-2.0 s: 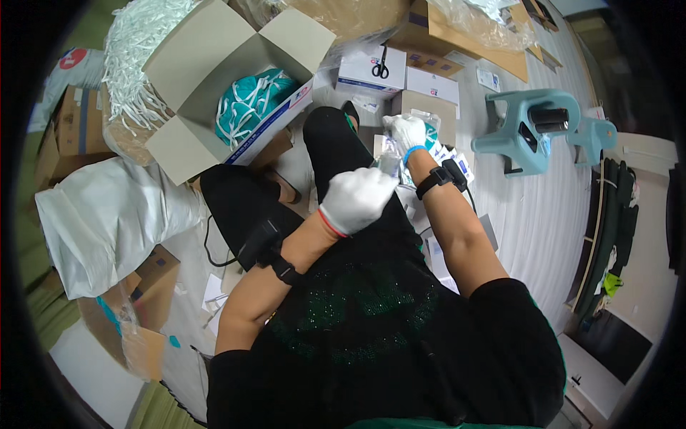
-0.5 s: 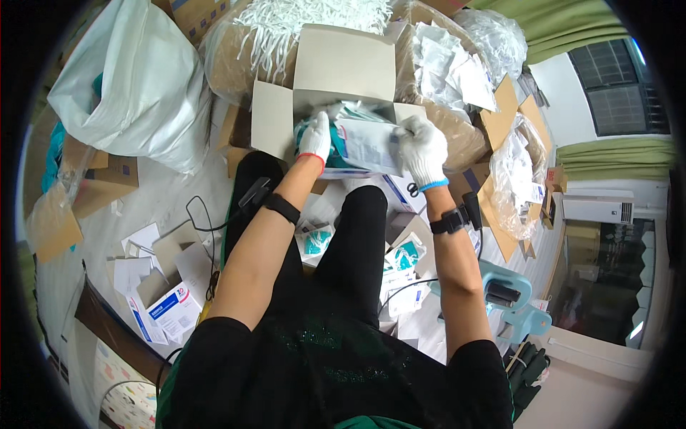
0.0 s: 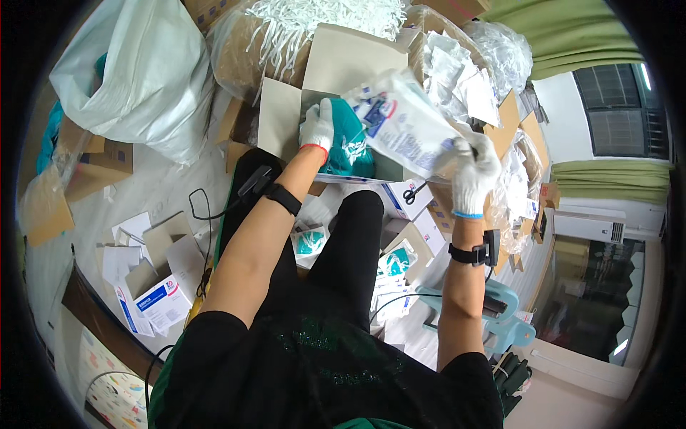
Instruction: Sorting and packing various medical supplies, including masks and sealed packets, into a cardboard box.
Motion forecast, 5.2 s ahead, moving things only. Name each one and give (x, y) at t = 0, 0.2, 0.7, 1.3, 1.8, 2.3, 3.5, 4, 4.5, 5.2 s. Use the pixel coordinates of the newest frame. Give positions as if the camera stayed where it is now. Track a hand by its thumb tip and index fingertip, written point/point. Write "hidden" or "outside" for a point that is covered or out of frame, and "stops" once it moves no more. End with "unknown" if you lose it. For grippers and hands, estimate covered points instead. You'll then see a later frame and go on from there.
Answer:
bunch of white printed mask packets: (402, 120) (406, 136) (437, 144) (431, 131) (412, 149) (390, 176) (505, 90) hidden hidden (506, 152)
bunch of sealed teal mask packets: hidden hidden hidden hidden hidden hidden hidden (411, 258) (393, 259) (399, 257)
left hand: (328, 98)/(319, 107) (333, 107)/(316, 105) (400, 117)/(393, 103) (424, 149)/(425, 124) (402, 136)/(401, 132) (371, 132)/(390, 138) (327, 136)/(318, 116) (342, 144)/(342, 136) (341, 187)/(348, 183) (417, 253)/(427, 226)
right hand: (457, 140)/(458, 142) (456, 149)/(456, 150) (476, 170)/(476, 170) (461, 162)/(460, 165) (452, 163)/(450, 164) (449, 162)/(451, 158) (510, 122)/(504, 122) (469, 238)/(461, 237) (395, 270)/(401, 278) (411, 270)/(408, 269)

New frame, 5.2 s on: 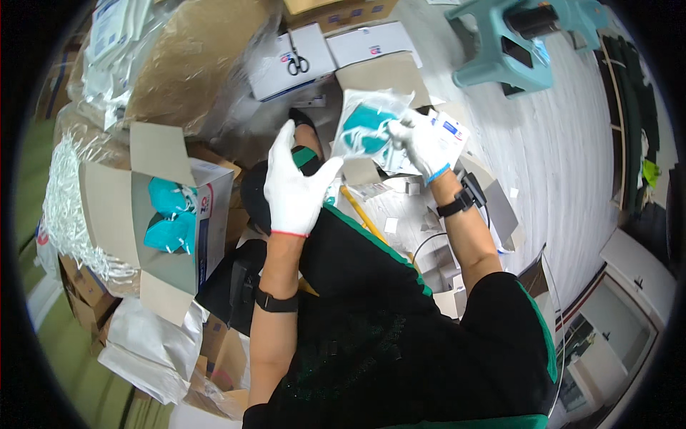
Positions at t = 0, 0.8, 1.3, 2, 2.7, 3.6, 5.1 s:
bunch of sealed teal mask packets: (367, 127) (324, 165) (334, 163) (309, 146) (306, 246) (307, 227) (321, 209)
left hand: (328, 162)/(289, 127) (304, 181)/(311, 176) (316, 180)/(318, 172) (320, 200)/(286, 162) (302, 232)/(282, 224) (339, 250)/(336, 249) (318, 176)/(319, 177)
right hand: (387, 129)/(386, 129) (400, 141)/(442, 141) (431, 154)/(432, 157) (298, 245)/(312, 222) (281, 222)/(279, 213) (327, 157)/(322, 163) (351, 249)/(353, 264)

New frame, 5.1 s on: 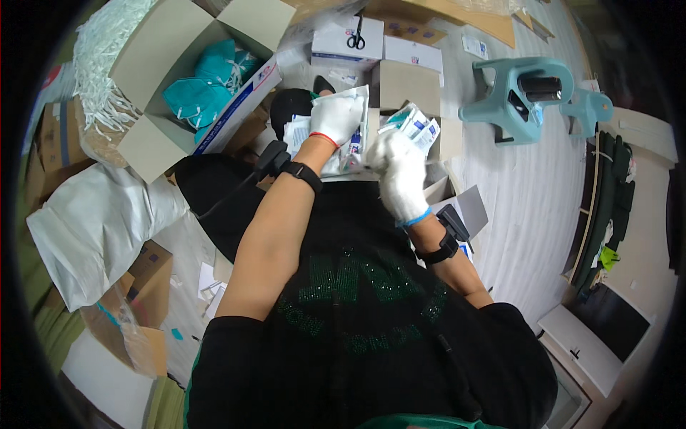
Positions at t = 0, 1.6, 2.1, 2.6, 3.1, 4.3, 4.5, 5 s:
bunch of sealed teal mask packets: (341, 137) (357, 190) (215, 79) (195, 67) (203, 86) (230, 72) (227, 80) (233, 81)
left hand: (360, 103)/(353, 110) (336, 148)/(334, 150) (167, 89)/(177, 72) (183, 82)/(187, 75) (200, 105)/(169, 67) (222, 90)/(209, 74) (213, 87)/(211, 80) (220, 92)/(211, 83)
right hand: (390, 136)/(381, 155) (395, 53)/(386, 66) (304, 19)/(256, 58) (202, 63)/(201, 45) (209, 77)/(194, 58) (247, 63)/(244, 49) (240, 71)/(238, 55) (219, 71)/(222, 63)

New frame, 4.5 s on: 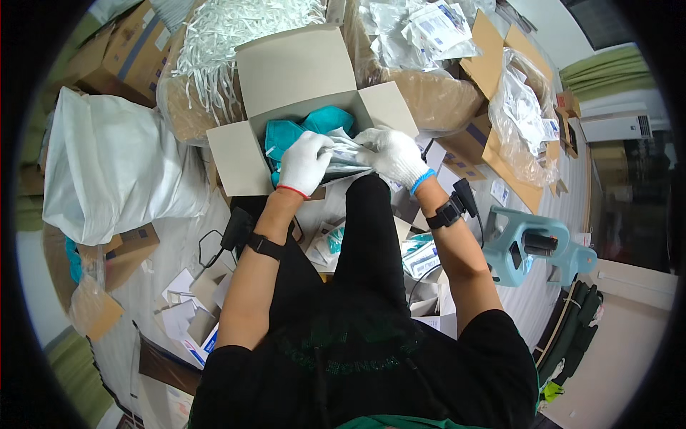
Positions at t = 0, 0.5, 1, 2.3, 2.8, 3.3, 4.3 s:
bunch of sealed teal mask packets: (343, 154) (344, 159) (335, 134) (383, 113) (379, 117) (363, 128) (416, 52)
left hand: (329, 151)/(330, 144) (331, 160)/(327, 146) (324, 153)/(326, 148) (298, 129)/(265, 106) (333, 128)/(331, 120) (339, 134)/(330, 118) (316, 173)/(308, 161)
right hand: (360, 157)/(362, 140) (340, 141)/(343, 135) (356, 118)/(359, 118) (420, 123)/(423, 105) (407, 125)/(414, 102) (393, 135)/(391, 124) (400, 66)/(404, 60)

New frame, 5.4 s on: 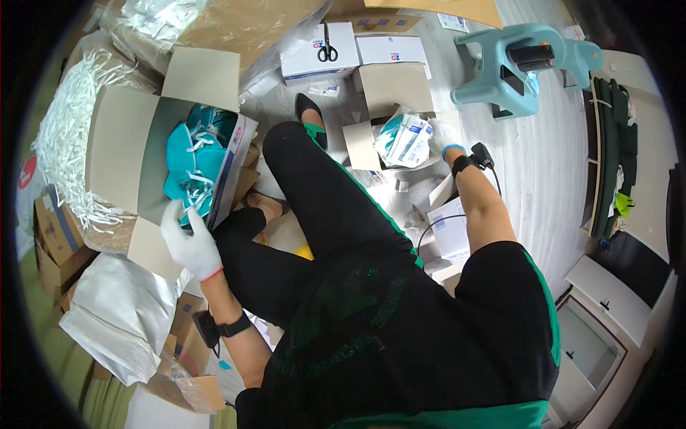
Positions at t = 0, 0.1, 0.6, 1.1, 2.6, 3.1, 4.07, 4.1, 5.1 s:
bunch of clear and white mask packets: (407, 139) (407, 140) (400, 140) (411, 131) (201, 170) (192, 159) (162, 48) (165, 45) (194, 89)
left hand: (190, 208)/(177, 200) (205, 219)/(196, 210) (233, 224)/(229, 216) (380, 162)/(375, 126) (181, 161)/(196, 153) (180, 166)/(192, 148) (178, 153)/(152, 145) (177, 151)/(151, 144) (109, 153)/(108, 142)
right hand: (431, 135)/(429, 121) (433, 139)/(429, 120) (417, 127)/(416, 123) (437, 127)/(435, 124) (202, 209)/(152, 219) (177, 166)/(161, 179) (197, 15)/(194, 17) (201, 16)/(198, 14) (180, 40)/(172, 37)

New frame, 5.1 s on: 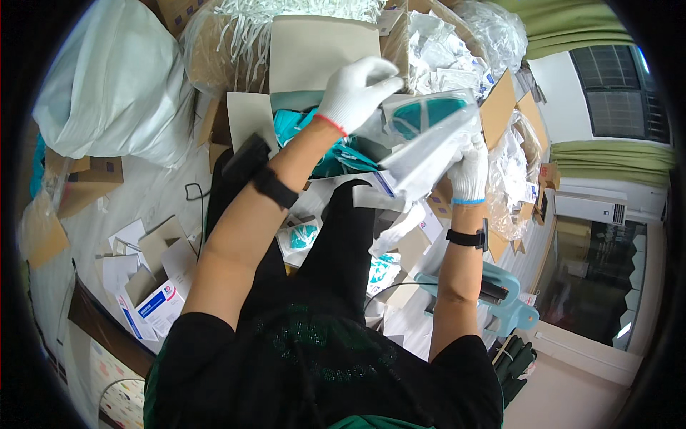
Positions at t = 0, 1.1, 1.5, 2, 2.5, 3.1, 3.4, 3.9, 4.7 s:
bunch of clear and white mask packets: (429, 145) (439, 159) (412, 164) (537, 161) hidden hidden hidden hidden hidden
sealed teal mask packets: hidden hidden hidden (387, 268) (387, 268) (371, 271) (372, 271) (374, 268) (430, 280)
teal mask with white straps: (427, 116) (427, 129) (394, 140) (323, 109) (309, 120) stops
left hand: (398, 87)/(396, 79) (391, 120)/(391, 120) (380, 143)/(374, 133) (311, 107)/(304, 109) (294, 127)/(287, 108) (294, 152)/(291, 138) (319, 161)/(320, 147) (314, 190)/(320, 181) (427, 274)/(424, 264)
right hand: (462, 133)/(458, 122) (442, 157)/(435, 146) (428, 169)/(431, 162) (529, 189)/(529, 189) (447, 236)/(444, 236) (383, 270)/(393, 274) (384, 277)/(389, 278) (386, 260)/(384, 257) (439, 275)/(447, 262)

